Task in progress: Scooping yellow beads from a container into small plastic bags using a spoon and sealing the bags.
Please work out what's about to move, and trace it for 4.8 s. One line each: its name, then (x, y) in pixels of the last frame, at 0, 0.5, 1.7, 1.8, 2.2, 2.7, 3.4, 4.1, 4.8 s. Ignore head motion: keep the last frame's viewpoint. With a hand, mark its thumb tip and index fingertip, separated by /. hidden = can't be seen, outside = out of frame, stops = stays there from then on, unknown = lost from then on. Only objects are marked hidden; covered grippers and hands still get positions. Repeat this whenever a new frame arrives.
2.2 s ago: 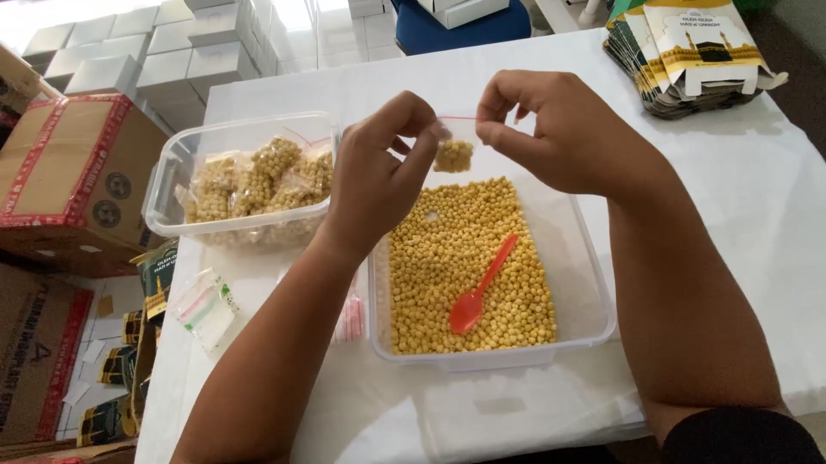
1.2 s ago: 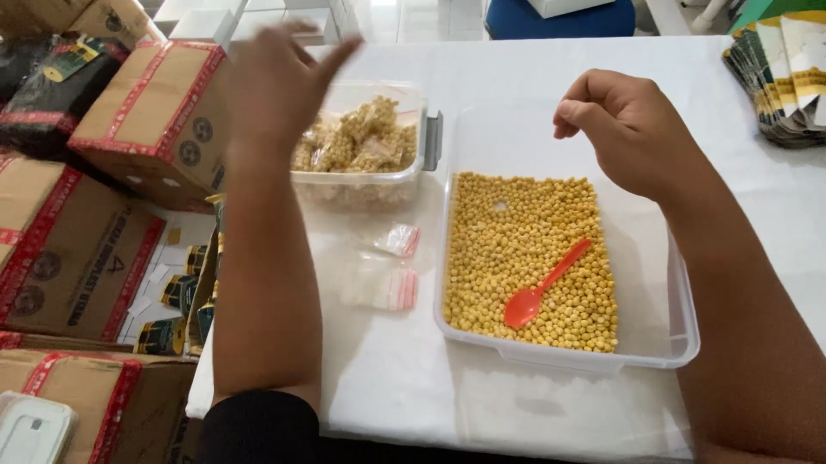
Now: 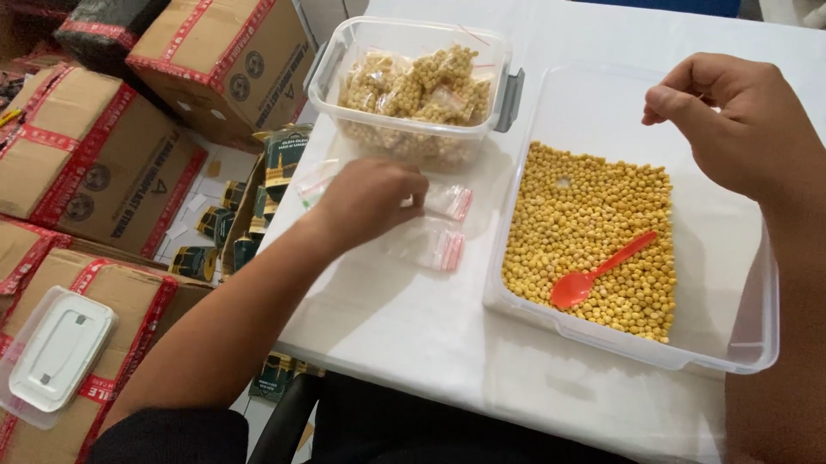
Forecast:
small clear zip bag: (436, 198) (668, 99) (667, 104) (669, 100) (697, 61) (678, 89) (682, 87) (683, 92) (661, 104)
left hand: (423, 205)/(415, 211) (639, 83)/(676, 78) (683, 86)/(652, 114) (684, 81)/(652, 110) (709, 57)/(681, 81) (685, 75)/(660, 100) (662, 82)/(650, 102) (695, 124)/(719, 61) (696, 128)/(701, 89)
right hand: (658, 93)/(653, 115) (670, 141)/(680, 121) (648, 112)/(661, 124) (646, 111)/(666, 123) (677, 84)/(684, 93) (688, 83)/(662, 118) (701, 94)/(703, 125) (685, 83)/(702, 110) (682, 99)/(697, 109)

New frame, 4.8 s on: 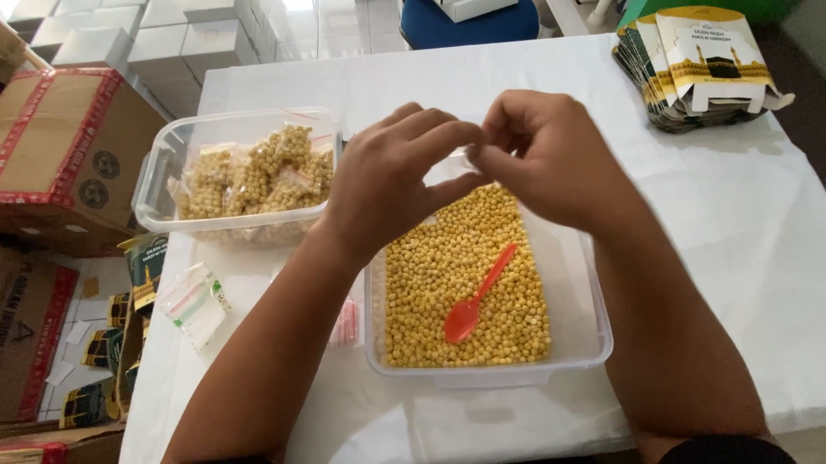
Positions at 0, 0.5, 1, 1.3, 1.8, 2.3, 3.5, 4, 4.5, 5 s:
small clear zip bag: (457, 161) (457, 164) (462, 163) (464, 167) (460, 164) (457, 179) (456, 148) (455, 139) (461, 156) (462, 189)
red plastic spoon: (476, 299) (471, 301) (441, 267) (464, 305) (462, 303) (534, 231) (481, 263) (471, 285) (549, 203) (559, 161)
left hand: (491, 174)/(477, 146) (484, 180)/(470, 153) (480, 177)/(469, 155) (483, 190)/(474, 157) (482, 189)/(472, 152) (485, 198)/(469, 173) (472, 149)/(459, 136) (472, 155)/(454, 122) (478, 173)/(464, 144) (486, 203)/(478, 175)
right hand: (472, 152)/(486, 158) (493, 278)/(506, 289) (497, 254)/(477, 263) (492, 281)/(495, 297) (480, 286)/(494, 297) (554, 229)/(562, 248) (509, 254)/(502, 264) (487, 278)/(504, 292) (572, 204)/(562, 205) (589, 161)/(590, 165)

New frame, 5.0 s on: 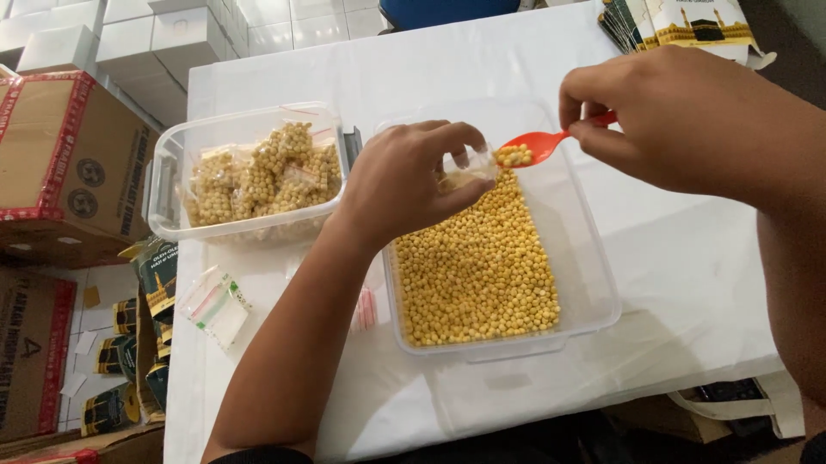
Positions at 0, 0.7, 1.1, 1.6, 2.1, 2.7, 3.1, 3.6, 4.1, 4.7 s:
small clear zip bag: (467, 170) (469, 136) (454, 124) (460, 134) (462, 171) (463, 174) (462, 146) (465, 152) stops
red plastic spoon: (559, 137) (542, 172) (482, 291) (509, 235) (570, 142) (548, 139) (532, 188) (482, 280) stops
left hand: (492, 182)/(481, 155) (482, 146)/(467, 134) (469, 127)/(454, 111) (478, 147)/(462, 131) (484, 181)/(483, 153) (486, 186)/(477, 156) (470, 160)/(459, 135) (482, 157)/(451, 142) (457, 117)/(451, 129) (463, 124)/(453, 132)
right hand: (587, 134)/(587, 138) (563, 164)/(578, 174) (494, 271)/(512, 286) (523, 228)/(535, 243) (601, 139)/(594, 140) (569, 139)/(581, 142) (563, 185)/(558, 194) (478, 189)/(498, 181) (481, 117)/(487, 123) (480, 122)/(484, 127)

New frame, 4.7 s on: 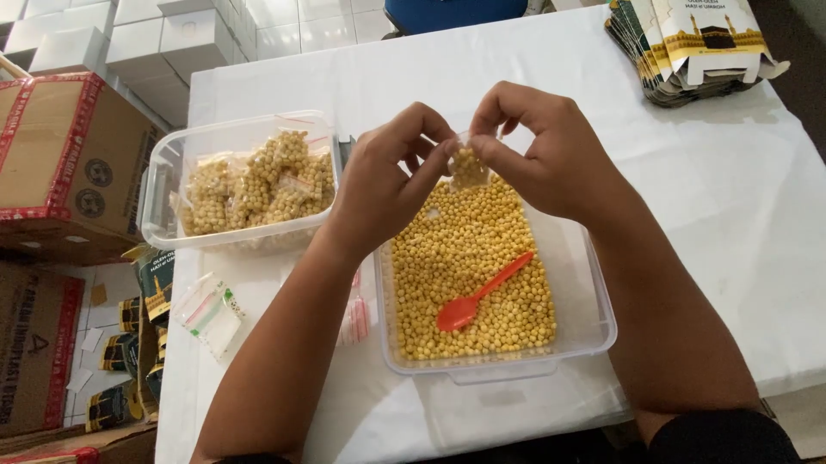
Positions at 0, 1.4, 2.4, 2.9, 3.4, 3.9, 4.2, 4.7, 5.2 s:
small clear zip bag: (467, 162) (305, 98) (283, 150) stops
small clear zip bag: hidden hidden hidden (312, 281) (445, 201) (464, 149) (470, 158) (466, 170) (461, 167)
left hand: (457, 143)/(447, 150) (306, 93)/(273, 48) (306, 290)/(307, 283) (300, 296)/(287, 301) (410, 191)/(418, 196) (450, 147)/(444, 102) (462, 155)/(448, 162) (475, 158)/(467, 164) (454, 150)/(461, 169)
right hand: (476, 140)/(480, 145) (480, 112)/(474, 151) (487, 119)/(484, 148) (479, 125)/(475, 152) (475, 185)/(483, 193) (495, 158)/(483, 165) (487, 155)/(486, 169) (454, 161)/(470, 171) (465, 160)/(465, 168)

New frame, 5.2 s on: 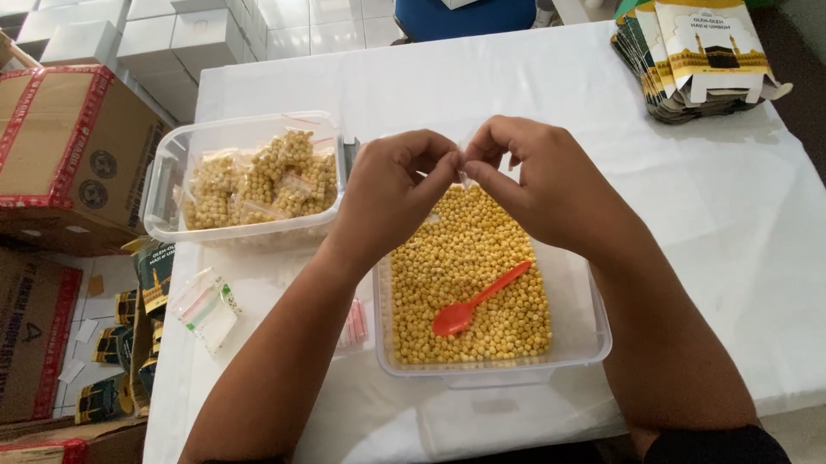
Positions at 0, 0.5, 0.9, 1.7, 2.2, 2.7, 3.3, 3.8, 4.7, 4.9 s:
red plastic spoon: (476, 302) (476, 302) (476, 302) (476, 302) (476, 302) (476, 302) (476, 302) (476, 302) (447, 268) (440, 269)
left hand: (458, 157)/(463, 176) (463, 166)/(452, 189) (464, 173)/(447, 192) (462, 154)/(450, 171) (466, 176)/(452, 190) (481, 168)/(474, 128) (483, 180)/(471, 147) (487, 188)/(476, 146) (484, 191)/(472, 149) (480, 190)/(470, 148)
right hand: (468, 167)/(467, 176) (473, 169)/(479, 181) (478, 172)/(487, 180) (473, 159)/(475, 166) (474, 179)/(474, 171) (473, 156)/(475, 174) (480, 150)/(491, 174) (473, 161)/(489, 191) (495, 256)/(485, 266) (477, 256)/(452, 266)

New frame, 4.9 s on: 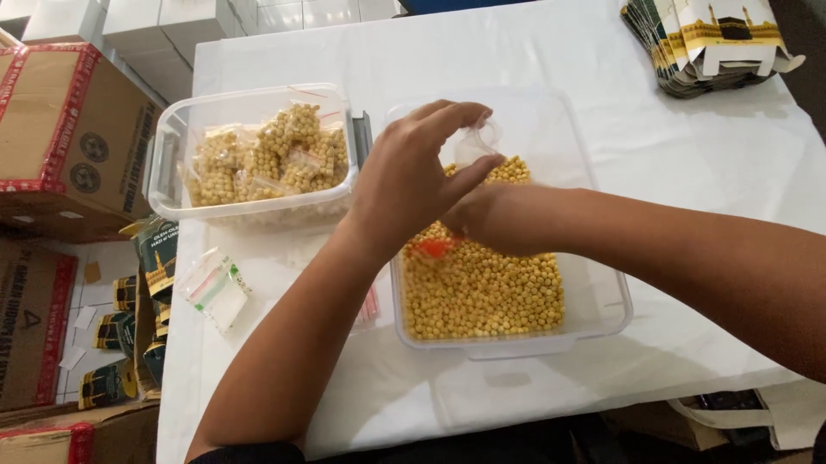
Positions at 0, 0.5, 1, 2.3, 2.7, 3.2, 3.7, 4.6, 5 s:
small clear zip bag: (474, 142) (474, 142) (475, 156) (485, 172) (475, 161) (481, 128) (473, 119) (489, 173) (489, 175)
red plastic spoon: (449, 244) (491, 255) (565, 211) (588, 138) (586, 125) (493, 288) (519, 235) (590, 142) (586, 145)
left hand: (496, 158)/(485, 114) (498, 158)/(491, 119) (509, 165)/(499, 132) (519, 192)/(509, 152) (508, 168)/(495, 144) (501, 139)/(483, 121) (495, 129)/(479, 112) (524, 189)/(507, 155) (522, 192)/(507, 155)
right hand: (486, 231)/(460, 241) (504, 242)/(515, 256) (570, 207)/(606, 217) (599, 132)/(616, 132) (610, 110)/(649, 130) (496, 273)/(518, 282) (532, 226)/(561, 234) (600, 141)/(619, 140) (595, 140)/(609, 140)

